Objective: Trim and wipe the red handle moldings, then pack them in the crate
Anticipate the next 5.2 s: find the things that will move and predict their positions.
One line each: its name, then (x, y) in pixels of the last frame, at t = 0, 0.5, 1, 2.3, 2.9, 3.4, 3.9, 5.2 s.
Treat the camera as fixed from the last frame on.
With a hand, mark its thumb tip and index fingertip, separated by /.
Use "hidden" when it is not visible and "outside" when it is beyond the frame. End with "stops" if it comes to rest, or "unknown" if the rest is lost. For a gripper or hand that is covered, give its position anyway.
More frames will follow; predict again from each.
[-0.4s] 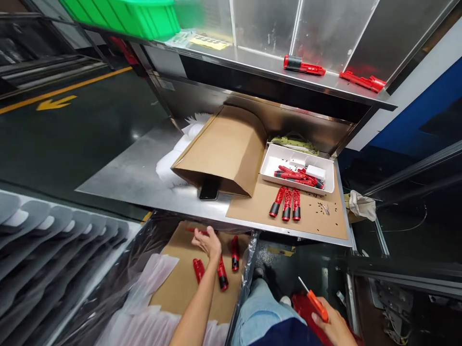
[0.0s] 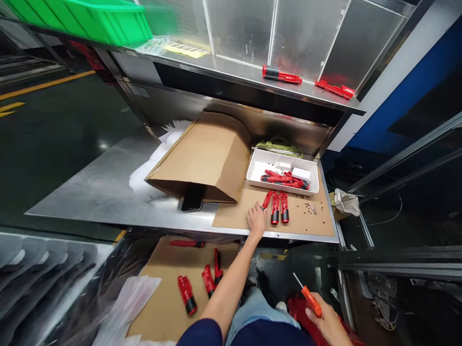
orange-handled trimming tool: (310, 298) (318, 306) (330, 313) (303, 307) (312, 307) (324, 316) (336, 318) (306, 314)
red handle molding with black grip: (266, 202) (282, 277) (293, 290) (165, 263) (171, 268) stops
red handle molding with black grip: (275, 208) (275, 208) (275, 208) (275, 208) (276, 205) (286, 291) (300, 300) (153, 328)
left hand: (268, 204)/(262, 201) (278, 274)/(284, 278) (292, 299)/(293, 287) (187, 252)/(179, 251) (278, 209)/(273, 205) (281, 285)/(284, 287) (295, 308)/(294, 294) (176, 306)/(164, 305)
right hand: (307, 309)/(304, 297) (326, 329)/(324, 308) (342, 319)/(343, 307) (301, 318)/(301, 315) (311, 319)/(307, 302) (333, 341)/(328, 314) (350, 327)/(347, 310) (309, 326)/(302, 321)

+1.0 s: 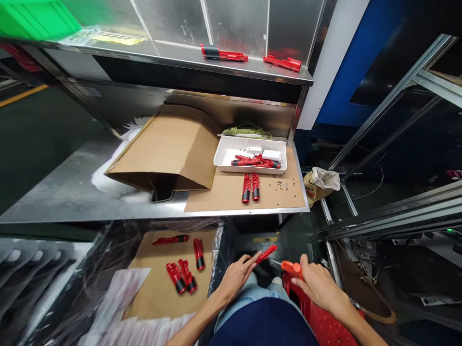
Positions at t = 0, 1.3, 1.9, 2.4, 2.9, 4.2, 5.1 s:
orange-handled trimming tool: (289, 268) (274, 271) (279, 268) (285, 273) (293, 271) (276, 276) (302, 283)
red handle molding with black grip: (262, 258) (141, 254) (148, 259) stops
red handle molding with black grip: (246, 187) (246, 187) (243, 187) (257, 260) (265, 264) (129, 307) (144, 302)
red handle molding with black grip: (256, 186) (256, 186) (256, 186) (256, 186) (256, 186) (256, 186) (255, 225)
left hand: (256, 263)/(259, 254) (158, 241)/(151, 242) (244, 190)/(240, 187) (249, 255)/(256, 257) (256, 270)/(260, 260) (151, 287)/(141, 288) (253, 220)/(258, 224)
right hand: (299, 271)/(301, 262) (271, 279)/(272, 278) (276, 277)/(276, 265) (290, 290)/(289, 271) (303, 276)/(304, 264) (278, 284)/(273, 282) (306, 297)/(303, 284)

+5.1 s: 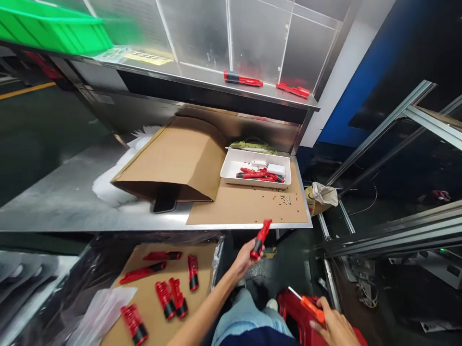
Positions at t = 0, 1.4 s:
orange-handled trimming tool: (309, 306) (294, 304)
red handle molding with black grip: (261, 239) (260, 270)
left hand: (260, 235)/(263, 239) (251, 278)/(260, 276)
right hand: (314, 321)/(310, 306) (308, 307)/(307, 293)

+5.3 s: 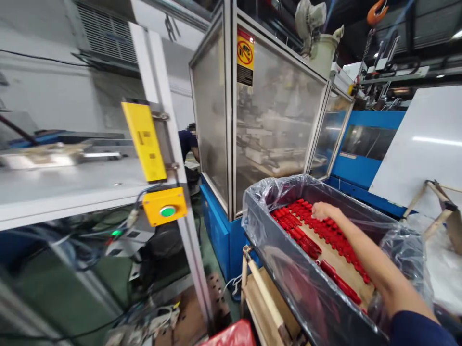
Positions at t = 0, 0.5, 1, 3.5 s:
plain red handle molding: hidden (307, 242) (303, 189) hidden
right hand: (309, 216)/(312, 215) (296, 230)/(298, 227) (311, 189)/(310, 181) outside

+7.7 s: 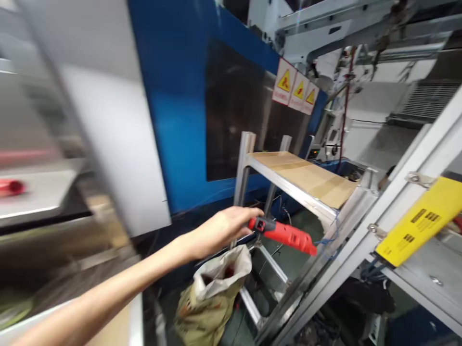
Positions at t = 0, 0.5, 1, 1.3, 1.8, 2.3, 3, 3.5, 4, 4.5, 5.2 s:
red handle molding with black grip: (283, 235) outside hidden hidden hidden hidden hidden hidden hidden hidden hidden

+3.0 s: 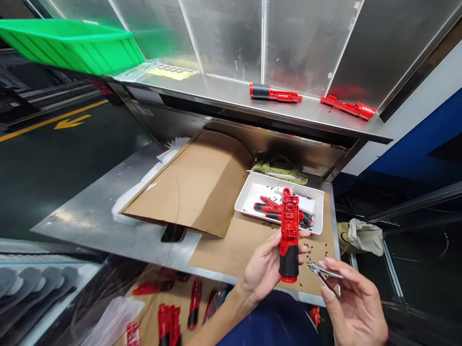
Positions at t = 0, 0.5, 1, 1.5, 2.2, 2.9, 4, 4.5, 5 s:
red handle molding with black grip: (289, 235) (290, 248) (290, 248) (293, 251) (295, 251) (298, 253) (301, 256) stops
metal nail clippers: (323, 274) (314, 286) (311, 286) (305, 288) (306, 289) (339, 301) (314, 297) stops
left hand: (285, 229)/(300, 232) (291, 239)/(300, 249) (287, 234)/(302, 242) (290, 241)/(305, 236) (294, 241)/(306, 235) (297, 241)/(309, 237) (301, 245)/(313, 242) stops
right hand: (324, 288)/(339, 273) (315, 301)/(325, 287) (313, 300)/(322, 287) (314, 299)/(317, 294) (312, 299)/(318, 294) (337, 306)/(347, 309) (316, 303)/(321, 302) (322, 309)/(331, 303) (316, 307)/(322, 302)

